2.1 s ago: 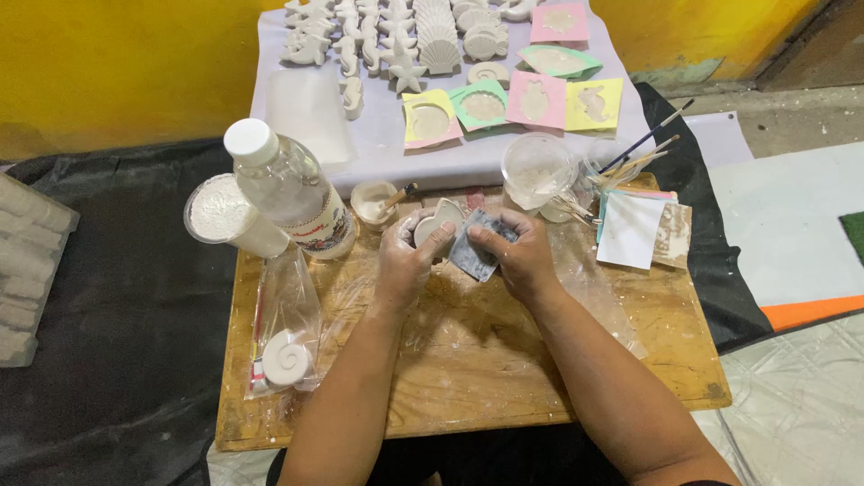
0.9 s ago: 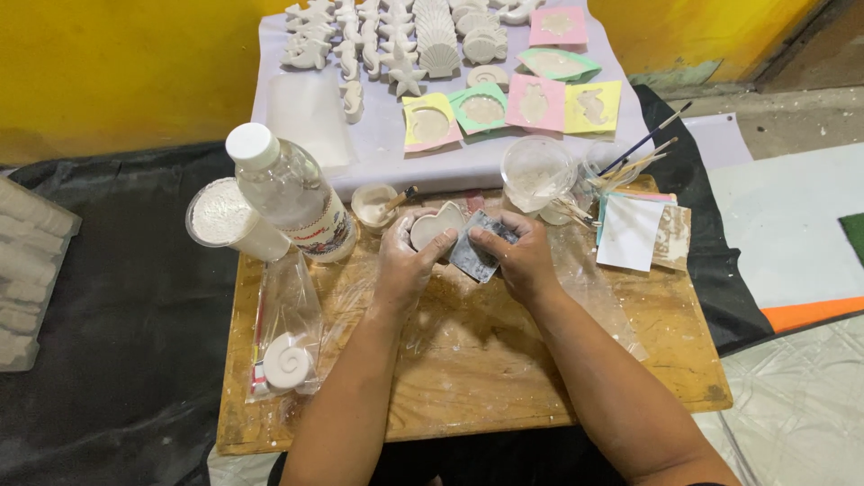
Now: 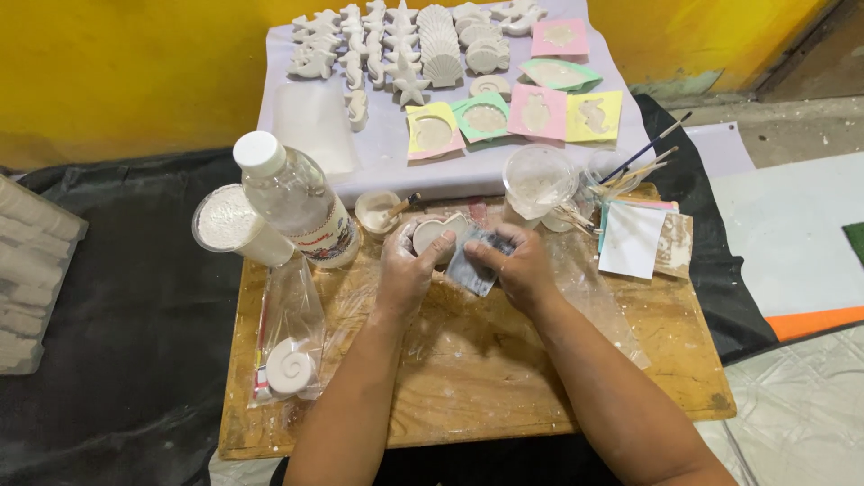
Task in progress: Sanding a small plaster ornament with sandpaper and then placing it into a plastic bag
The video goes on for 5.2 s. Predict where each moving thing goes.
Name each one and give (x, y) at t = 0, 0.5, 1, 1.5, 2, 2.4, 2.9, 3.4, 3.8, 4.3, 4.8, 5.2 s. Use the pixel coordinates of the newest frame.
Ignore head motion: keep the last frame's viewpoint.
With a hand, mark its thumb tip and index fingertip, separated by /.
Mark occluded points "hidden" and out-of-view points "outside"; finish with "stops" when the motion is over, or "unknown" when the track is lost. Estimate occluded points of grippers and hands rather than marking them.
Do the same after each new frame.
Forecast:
left hand: (453, 232)/(442, 226) (459, 238)/(449, 229) (464, 239)/(453, 230) (464, 236)/(452, 240) (452, 233)/(438, 238) (459, 234)/(442, 237) (456, 232)/(441, 235) (444, 233)/(435, 241) (454, 231)/(445, 242) stops

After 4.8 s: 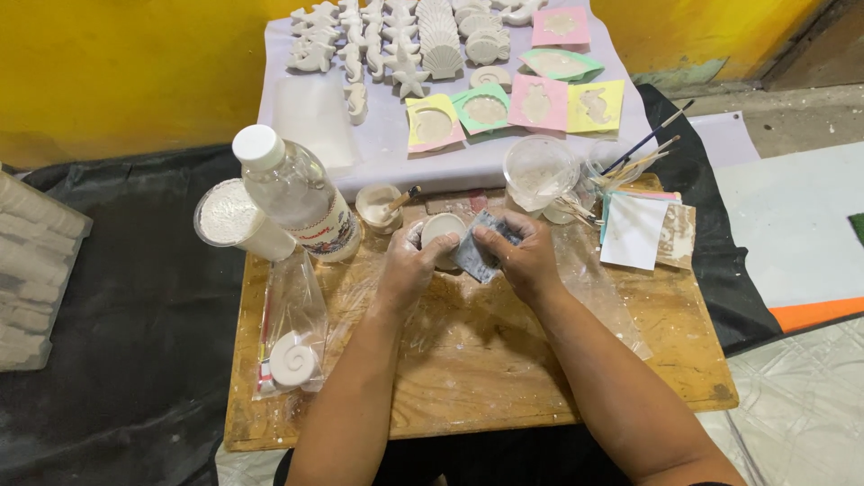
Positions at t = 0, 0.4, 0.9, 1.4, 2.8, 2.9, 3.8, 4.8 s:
small white plaster shell ornament: (443, 238) (441, 239) (442, 244) (445, 246) (431, 239) (432, 241) (433, 244) (428, 218)
gray sandpaper piece: (483, 247) (481, 250) (482, 251) (484, 250) (471, 237) (471, 240) (465, 245) (452, 203)
left hand: (450, 237)/(444, 236) (451, 232)/(445, 237) (441, 234)/(435, 237) (456, 241)/(451, 248) (461, 247)/(444, 233) (459, 246)/(443, 236) (439, 223)/(444, 244) (400, 199)/(425, 200)
right hand: (472, 229)/(484, 243) (468, 232)/(484, 251) (468, 231)/(483, 249) (469, 231)/(485, 247) (466, 230)/(470, 220) (459, 234)/(465, 222) (458, 229)/(458, 226) (445, 249)/(452, 208)

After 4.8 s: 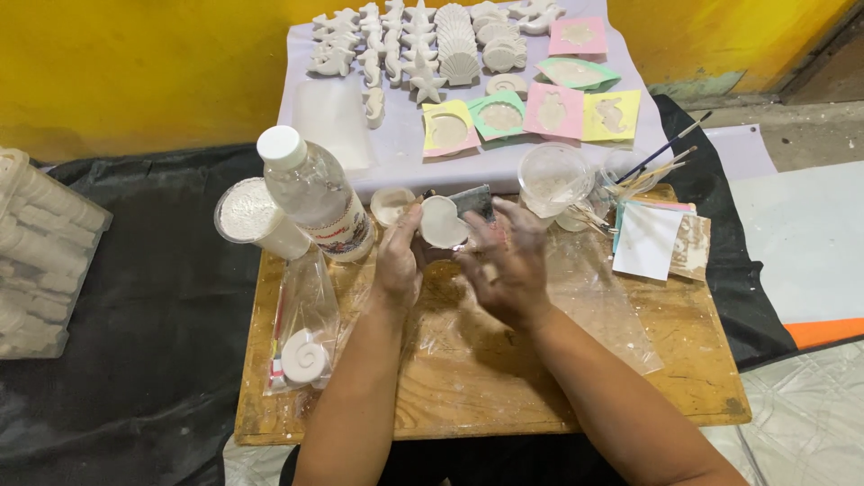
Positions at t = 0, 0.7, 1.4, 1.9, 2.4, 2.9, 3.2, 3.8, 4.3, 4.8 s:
small white plaster shell ornament: (443, 223) (434, 219) (435, 219) (437, 218) (456, 228) (460, 231) (464, 236) (459, 226) (457, 228) (452, 222)
gray sandpaper piece: (467, 208) (462, 204) (461, 204) (464, 205) (485, 217) (489, 225) (489, 234) (487, 219) (487, 219) (483, 213)
left hand: (416, 203)/(440, 205) (429, 214)/(434, 208) (430, 214)/(436, 208) (432, 217)/(435, 209) (458, 227)/(459, 230) (462, 228)/(467, 226) (475, 235)/(475, 241) (464, 227)/(464, 236) (464, 234)/(466, 228) (450, 224)/(455, 220)
right hand: (459, 253)/(468, 214) (455, 255)/(461, 207) (461, 250)/(468, 217) (470, 246)/(490, 259) (467, 245)/(482, 219) (491, 232)/(494, 231) (483, 241)/(491, 215) (483, 238)/(485, 232) (472, 246)/(482, 221) (471, 248)/(471, 231)

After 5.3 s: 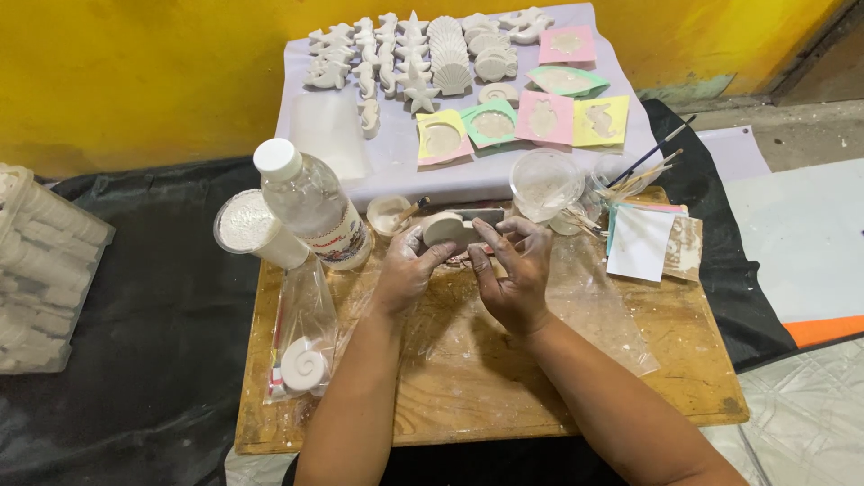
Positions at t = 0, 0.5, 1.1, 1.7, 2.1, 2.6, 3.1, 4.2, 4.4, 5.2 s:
small white plaster shell ornament: (447, 232) (459, 242) (457, 240) (462, 260) (458, 256) (457, 258) (460, 244) stops
gray sandpaper piece: (477, 223) (489, 233) (486, 245) (479, 283) (475, 283) (472, 290) (474, 276) (464, 275) stops
left hand: (450, 242)/(448, 230) (469, 251)/(468, 239) (467, 245)/(465, 239) (462, 274)/(463, 261) (470, 267)/(464, 260) (469, 267)/(464, 264) (471, 257)/(459, 252) (462, 241)/(454, 245) (453, 228)/(452, 239) (462, 240)/(452, 248)
right hand: (474, 247)/(477, 224) (476, 243)/(480, 238) (478, 240)/(485, 222) (468, 246)/(471, 240) (474, 242)/(478, 238) (466, 252)/(471, 245) (476, 238)/(477, 241) (488, 233)/(486, 224) (463, 254)/(475, 217) (459, 255)/(471, 226)

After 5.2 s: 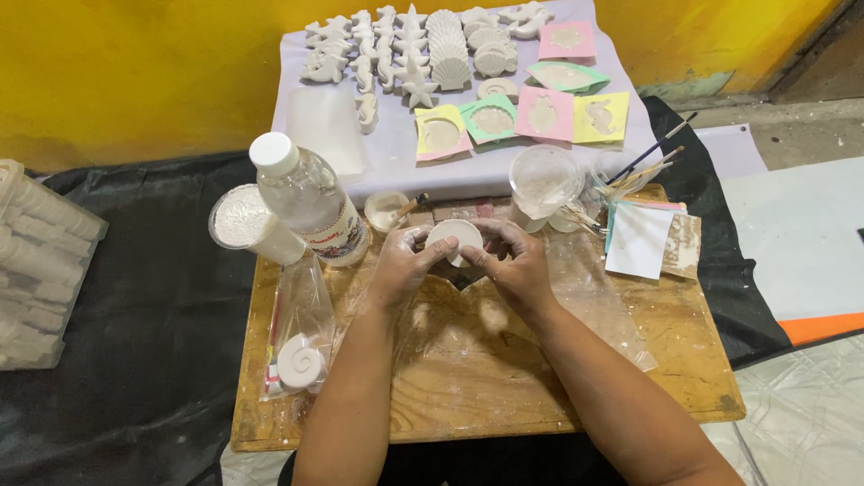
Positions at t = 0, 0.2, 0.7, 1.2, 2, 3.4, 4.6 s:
gray sandpaper piece: (460, 274) (461, 272) (464, 269) (468, 269) (440, 255) (427, 249) (441, 255)
left hand: (461, 235)/(451, 244) (463, 235)/(453, 243) (464, 241)/(453, 237) (471, 251)/(461, 240) (473, 256)/(464, 245) (457, 245)/(452, 234) (470, 256)/(463, 245)
right hand: (457, 251)/(470, 222) (457, 249)/(474, 216) (484, 224)/(476, 235) (478, 233)/(481, 226) (471, 247)/(469, 230) (461, 273)/(447, 221) (477, 247)/(468, 226)

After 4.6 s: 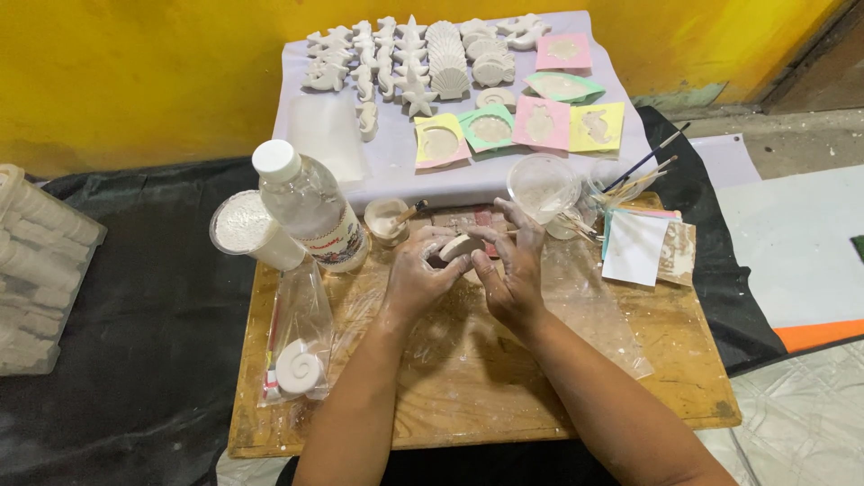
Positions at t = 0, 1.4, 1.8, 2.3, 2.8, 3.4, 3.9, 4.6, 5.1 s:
gray sandpaper piece: (440, 261) (440, 260) (435, 256) (435, 257) (443, 266) (466, 281) (467, 276) (466, 271) (466, 268)
left hand: (468, 261)/(462, 251) (465, 266)/(456, 250) (465, 255)/(459, 244) (470, 257)/(461, 242) (473, 287)/(469, 270) (463, 265)/(458, 253) (462, 257)/(456, 243) (461, 264)/(457, 247) (446, 242)/(445, 239)
right hand: (476, 253)/(467, 231) (480, 262)/(461, 240) (484, 253)/(473, 234) (491, 239)/(483, 231) (464, 248)/(481, 219) (482, 247)/(463, 232) (486, 251)/(472, 221) (452, 274)/(440, 230) (482, 243)/(483, 225)

